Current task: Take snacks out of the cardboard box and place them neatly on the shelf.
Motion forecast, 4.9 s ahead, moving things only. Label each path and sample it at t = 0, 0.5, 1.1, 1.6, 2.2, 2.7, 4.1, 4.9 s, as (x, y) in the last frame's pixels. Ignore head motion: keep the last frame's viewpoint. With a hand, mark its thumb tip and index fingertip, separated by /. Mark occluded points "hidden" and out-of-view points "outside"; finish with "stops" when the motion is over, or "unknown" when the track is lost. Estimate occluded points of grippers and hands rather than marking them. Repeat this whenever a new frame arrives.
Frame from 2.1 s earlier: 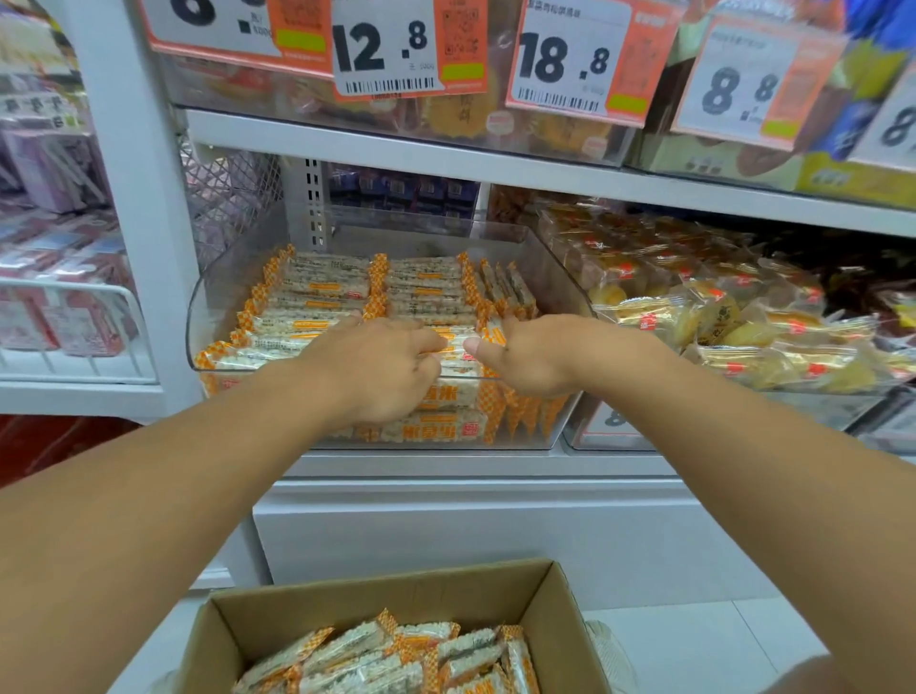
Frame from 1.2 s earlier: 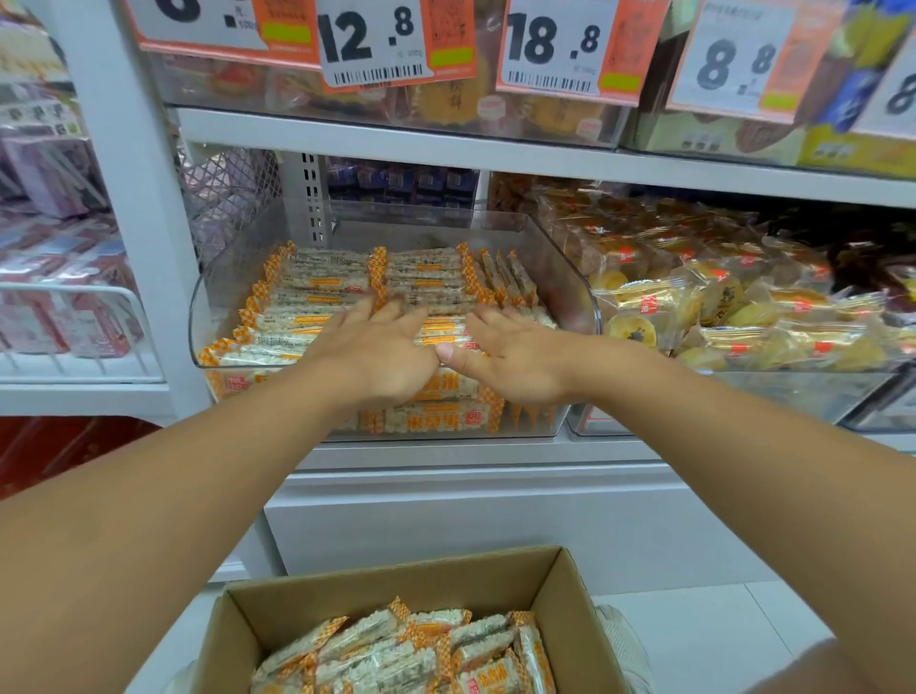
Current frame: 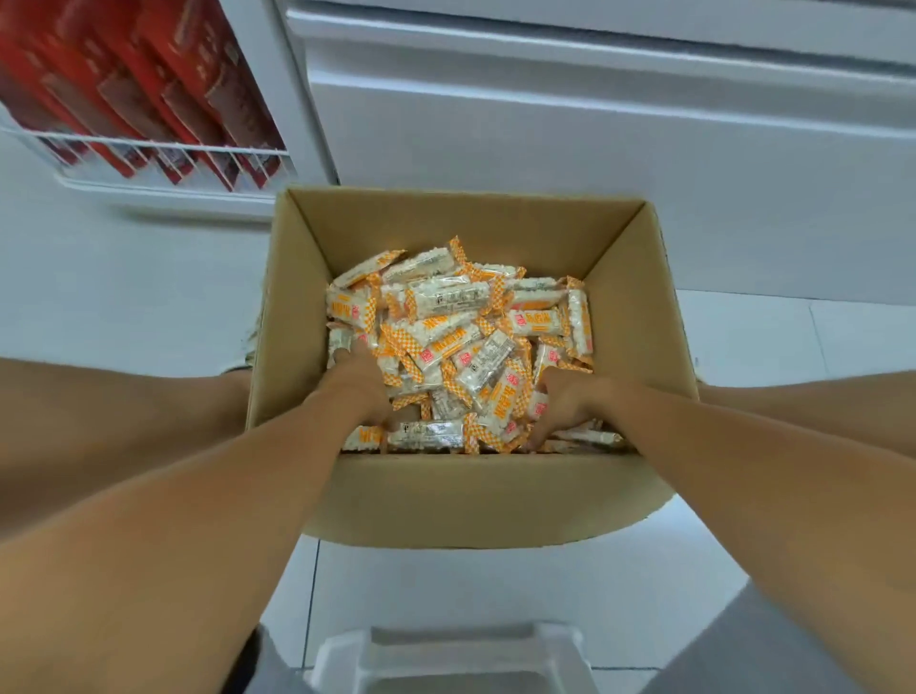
bunch of orange-and-white wrapped rice bars: hidden hidden (505, 351) (493, 309) (474, 325) (454, 333) outside outside
left hand: (399, 428)/(350, 351) (440, 446)/(422, 427) (464, 371)/(474, 379) (502, 287)/(466, 298) (516, 330)/(438, 313) (487, 338)/(425, 324) unknown
right hand: (522, 448)/(543, 394) (521, 429)/(558, 399) (528, 337)/(538, 342) (504, 239)/(494, 277) (490, 299)/(489, 292) (545, 404)/(553, 390) outside outside

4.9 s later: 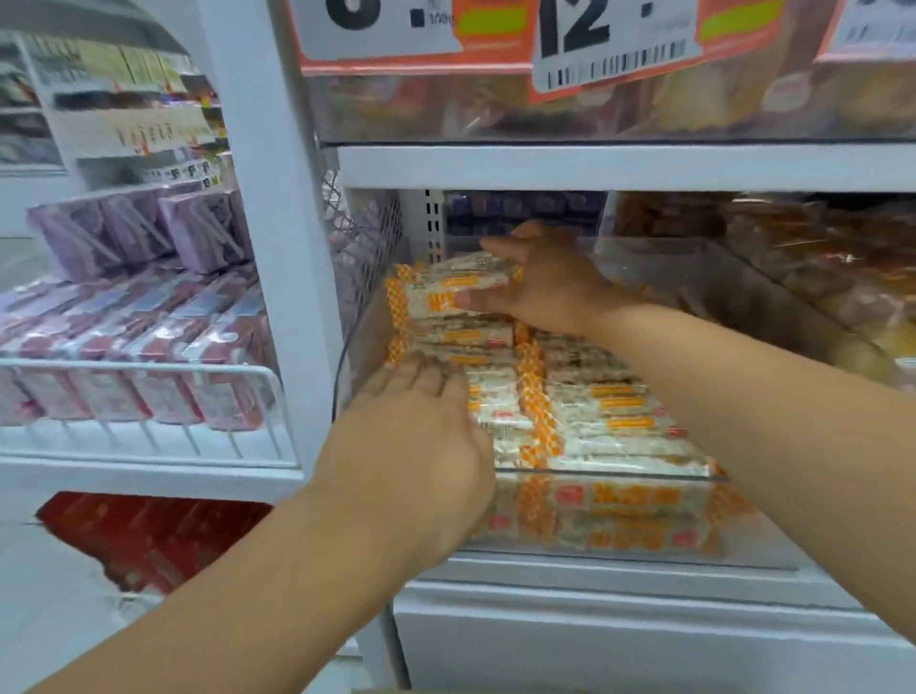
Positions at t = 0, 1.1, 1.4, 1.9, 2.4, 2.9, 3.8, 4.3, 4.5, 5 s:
left hand: (476, 409)/(464, 354) (476, 406)/(468, 375) (476, 404)/(473, 346) (493, 403)/(479, 353) outside outside outside outside outside outside
right hand: (454, 298)/(482, 238) (429, 293)/(449, 261) (438, 288)/(439, 246) (455, 287)/(457, 224) outside outside outside outside outside outside

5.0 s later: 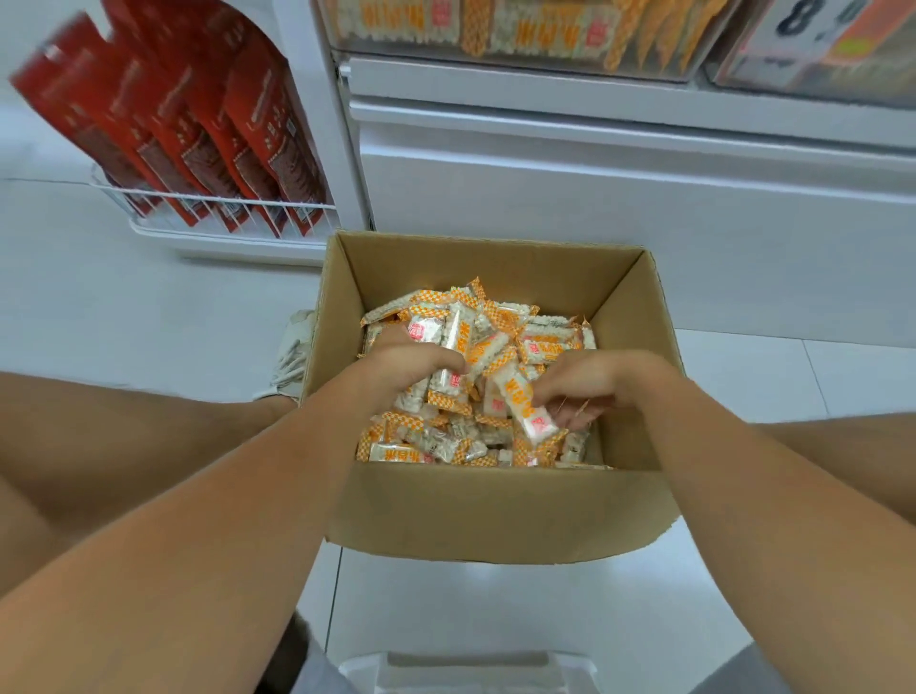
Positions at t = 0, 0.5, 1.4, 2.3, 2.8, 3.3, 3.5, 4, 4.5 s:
bunch of orange-and-white wrapped rice bars: (447, 353) outside outside outside outside outside outside outside outside
left hand: (484, 367)/(431, 340) outside outside outside outside outside outside outside outside
right hand: (531, 411)/(541, 414) outside outside outside outside outside outside outside outside

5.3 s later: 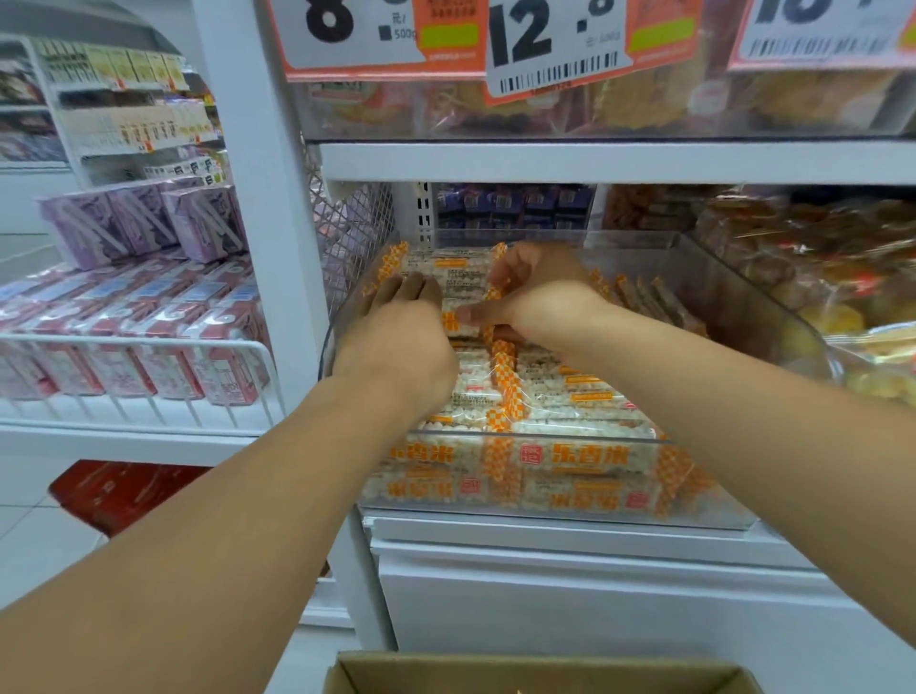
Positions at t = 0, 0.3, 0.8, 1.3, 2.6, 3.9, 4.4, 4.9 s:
bunch of orange-and-white wrapped rice bars: hidden hidden hidden hidden outside outside outside (522, 348)
left hand: (432, 325)/(427, 258) (438, 324)/(429, 248) (433, 351)/(437, 313) (430, 355)/(429, 317) outside outside outside/(582, 648) (512, 235)/(524, 299)
right hand: (452, 315)/(488, 286) (456, 334)/(485, 263) (447, 317)/(495, 269) (555, 298)/(594, 274) outside outside outside/(590, 692) (501, 450)/(523, 264)

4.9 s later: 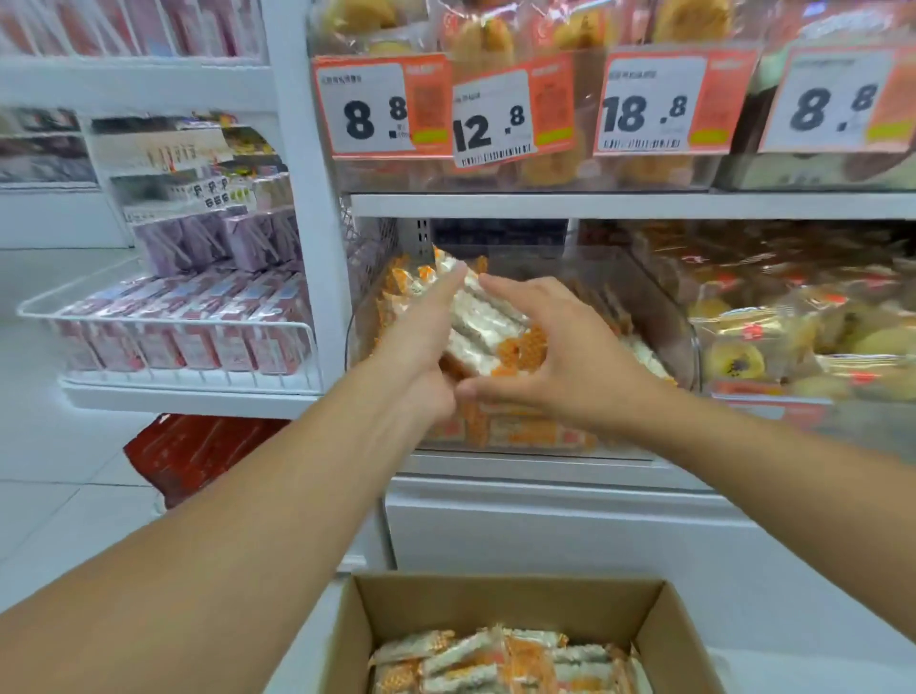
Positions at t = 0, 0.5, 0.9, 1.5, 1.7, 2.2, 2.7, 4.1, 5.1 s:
bunch of orange-and-white wrapped rice bars: (475, 323) (455, 318) (449, 335) (444, 343) (451, 344) (449, 342) (455, 344) (428, 341) hidden
left hand: (467, 255)/(481, 296) (456, 338)/(440, 270) (440, 347)/(423, 310) (422, 338)/(425, 294) (431, 341)/(436, 308) (441, 334)/(449, 303) (436, 320)/(433, 310) (354, 352)/(396, 332) outside
right hand: (458, 377)/(475, 272) (458, 323)/(450, 282) (452, 342)/(452, 282) (455, 321)/(470, 293) (446, 319)/(450, 313) (424, 281)/(429, 290) (478, 248)/(483, 251) (443, 336)/(478, 320) outside/(577, 664)

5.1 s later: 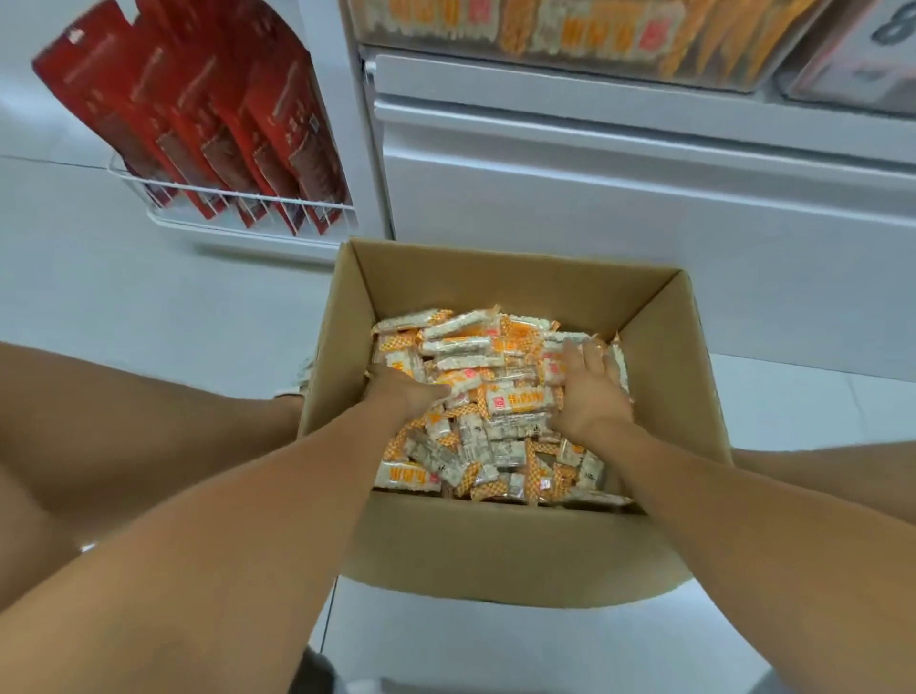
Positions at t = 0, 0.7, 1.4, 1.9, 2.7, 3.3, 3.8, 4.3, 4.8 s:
bunch of orange-and-white wrapped rice bars: hidden hidden (454, 406) (454, 423) (548, 330) outside outside outside outside
left hand: (452, 388)/(374, 374) (498, 438)/(449, 398) (471, 363)/(435, 377) (476, 383)/(440, 367) (604, 222)/(565, 268) outside unknown
right hand: (554, 421)/(570, 340) (524, 421)/(532, 356) (551, 461)/(525, 402) (506, 464)/(513, 423) (538, 300)/(543, 309) outside outside outside outside

